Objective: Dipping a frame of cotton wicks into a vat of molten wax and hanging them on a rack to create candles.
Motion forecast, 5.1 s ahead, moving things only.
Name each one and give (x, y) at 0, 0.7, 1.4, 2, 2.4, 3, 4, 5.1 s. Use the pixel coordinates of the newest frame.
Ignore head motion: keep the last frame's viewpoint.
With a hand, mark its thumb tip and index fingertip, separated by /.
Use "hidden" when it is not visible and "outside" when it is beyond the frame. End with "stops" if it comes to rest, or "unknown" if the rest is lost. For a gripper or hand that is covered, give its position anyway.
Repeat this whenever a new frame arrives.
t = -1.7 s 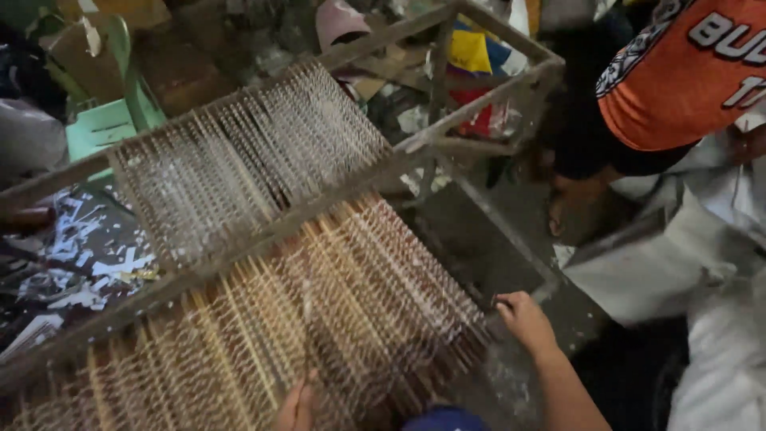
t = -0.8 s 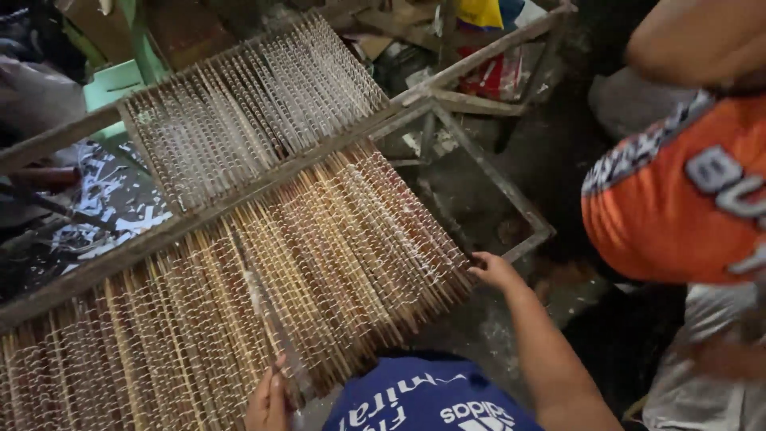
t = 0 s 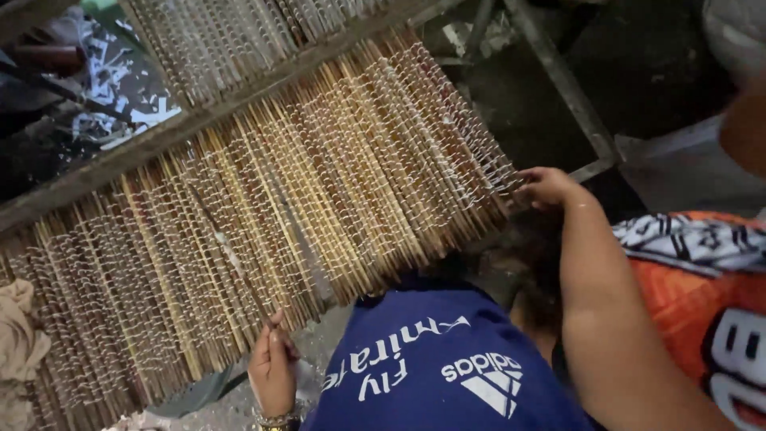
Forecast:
three wooden rods strung with white wicks: (462, 115) (460, 108) (468, 106) (555, 70) outside outside outside outside
thin wax-coated stick: (230, 254) (229, 238) (263, 225) (257, 213) (239, 206) (519, 124) outside outside
left hand: (275, 333)/(279, 312) (265, 325)/(270, 308) (295, 311)/(297, 295) (274, 302)/(286, 281) (244, 287)/(266, 271) (478, 302)/(498, 297) outside outside
right hand: (517, 191)/(515, 177) (496, 168)/(499, 165) (502, 167)/(505, 167) (624, 145)/(627, 145) outside outside outside outside

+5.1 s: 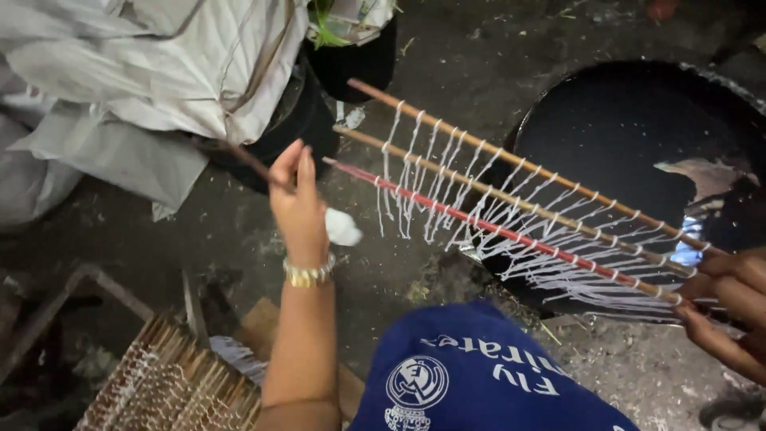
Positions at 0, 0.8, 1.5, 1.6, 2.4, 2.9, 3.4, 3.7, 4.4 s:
three wooden rods strung with white wicks: (517, 206) (585, 208) (608, 227) (616, 231) (617, 241) (606, 243) (626, 244) (633, 239) (636, 237)
thin wax-coated stick: (215, 134) (715, 143) outside outside outside outside outside outside (749, 216)
left hand: (304, 158)/(299, 145) (551, 206)/(538, 212) (579, 221)/(591, 202) (582, 237)/(605, 208) (636, 292)/(683, 268) (645, 315)/(699, 287) (621, 263)/(625, 237) (611, 243)/(590, 247) (555, 266)/(584, 246)
right hand: (689, 310)/(684, 294) (729, 330)/(736, 320) (748, 358)/(759, 350) (748, 357)/(760, 353) (752, 380)/(763, 368) (745, 383)/(757, 368) (763, 384)/outside outside outside

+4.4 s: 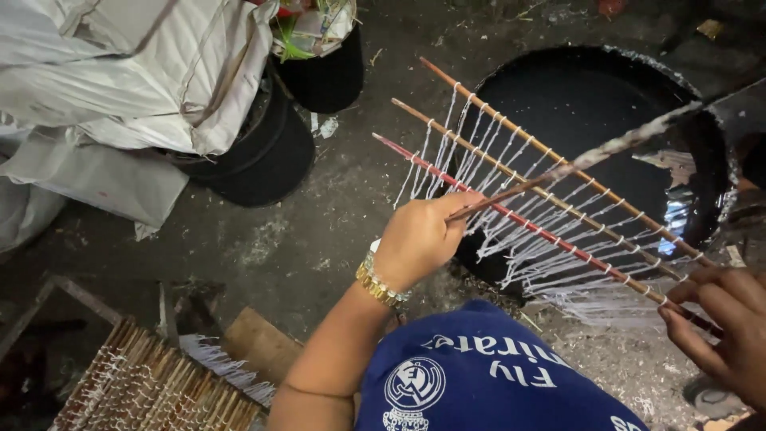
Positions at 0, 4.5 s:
three wooden rods strung with white wicks: (543, 196) (609, 178)
left hand: (453, 220)/(478, 200) (498, 203)/(544, 170)
right hand: (665, 310)/(675, 301) (750, 322)/(758, 305)

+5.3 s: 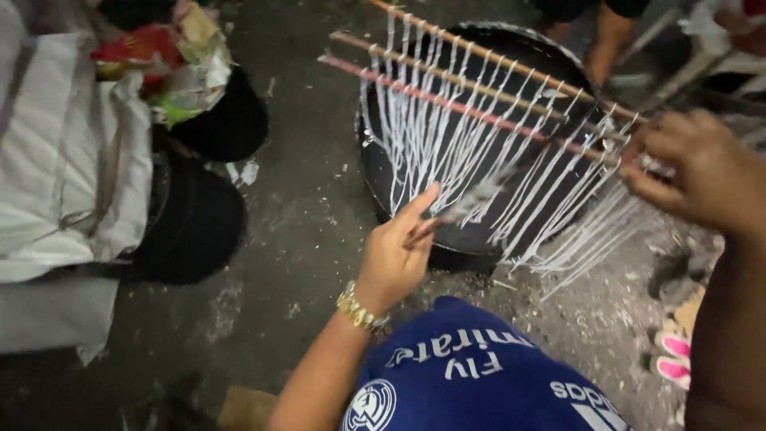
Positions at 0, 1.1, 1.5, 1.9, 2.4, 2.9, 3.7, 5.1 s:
three wooden rods strung with white wicks: (485, 93) (457, 166) (454, 161) (470, 104) (463, 120) (461, 126) (456, 142) (459, 146)
thin wax-coated stick: (485, 192) (370, 309) (356, 312) (359, 313) (407, 214) (439, 206) (412, 161) (420, 155)
left hand: (427, 227)/(436, 189) (388, 356)/(386, 345) (382, 355)/(381, 345) (385, 358)/(381, 352) (410, 293)/(402, 272) (430, 280)/(422, 259) (395, 222)/(389, 205) (398, 221)/(393, 198)
right hand: (629, 173)/(632, 158) (531, 215)/(536, 210) (538, 205)/(542, 201) (562, 147)/(565, 139) (551, 158)/(553, 152) (544, 168)/(546, 161) (538, 181)/(539, 175) (541, 185)/(542, 179)

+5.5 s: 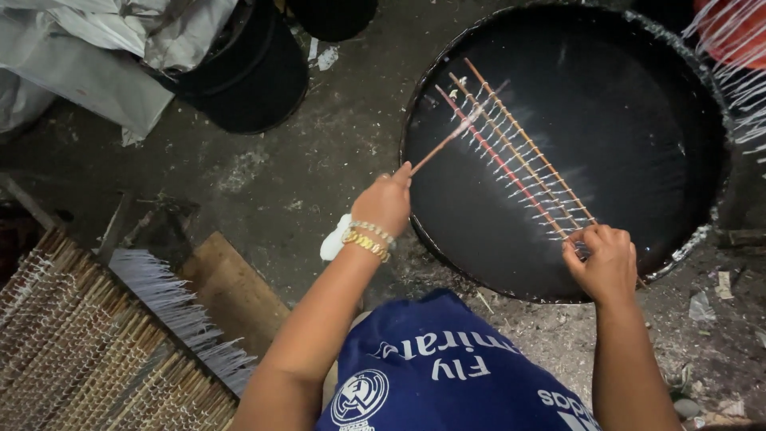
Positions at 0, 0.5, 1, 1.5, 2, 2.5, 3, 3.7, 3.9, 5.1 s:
three wooden rods strung with white wicks: (519, 156) (520, 153) (519, 149) (634, 44) (645, 35) (669, 2) outside outside outside outside
thin wax-coated stick: (462, 126) (383, 129) (363, 151) (503, 209) (608, 223) (531, 249) (522, 263) (531, 253) (489, 270) (479, 248)
left hand: (405, 184)/(409, 166) (347, 209)/(353, 193) (321, 236)/(329, 220) (406, 243)/(424, 226) (477, 239)/(498, 216) (447, 251)/(448, 254) (415, 267)/(434, 252) (438, 255)/(451, 248) (404, 263)/(414, 263) (395, 255)/(399, 258)
right hand: (569, 247)/(573, 243) (568, 237)/(575, 234) (570, 232)/(579, 228) (754, 204)/outside (749, 203)/outside outside outside outside outside outside

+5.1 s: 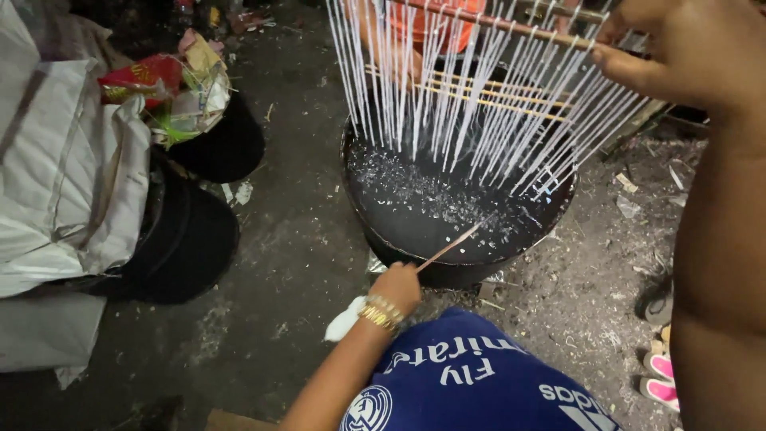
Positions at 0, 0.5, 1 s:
three wooden rods strung with white wicks: (473, 17) (483, 27) (487, 37)
thin wax-coated stick: (462, 237) (446, 157) (466, 150)
left hand: (408, 283)/(411, 285) (387, 254)/(391, 230) (424, 222)/(425, 202)
right hand: (600, 57)/(610, 48) (606, 78)/(616, 67) (608, 93)/(620, 86)

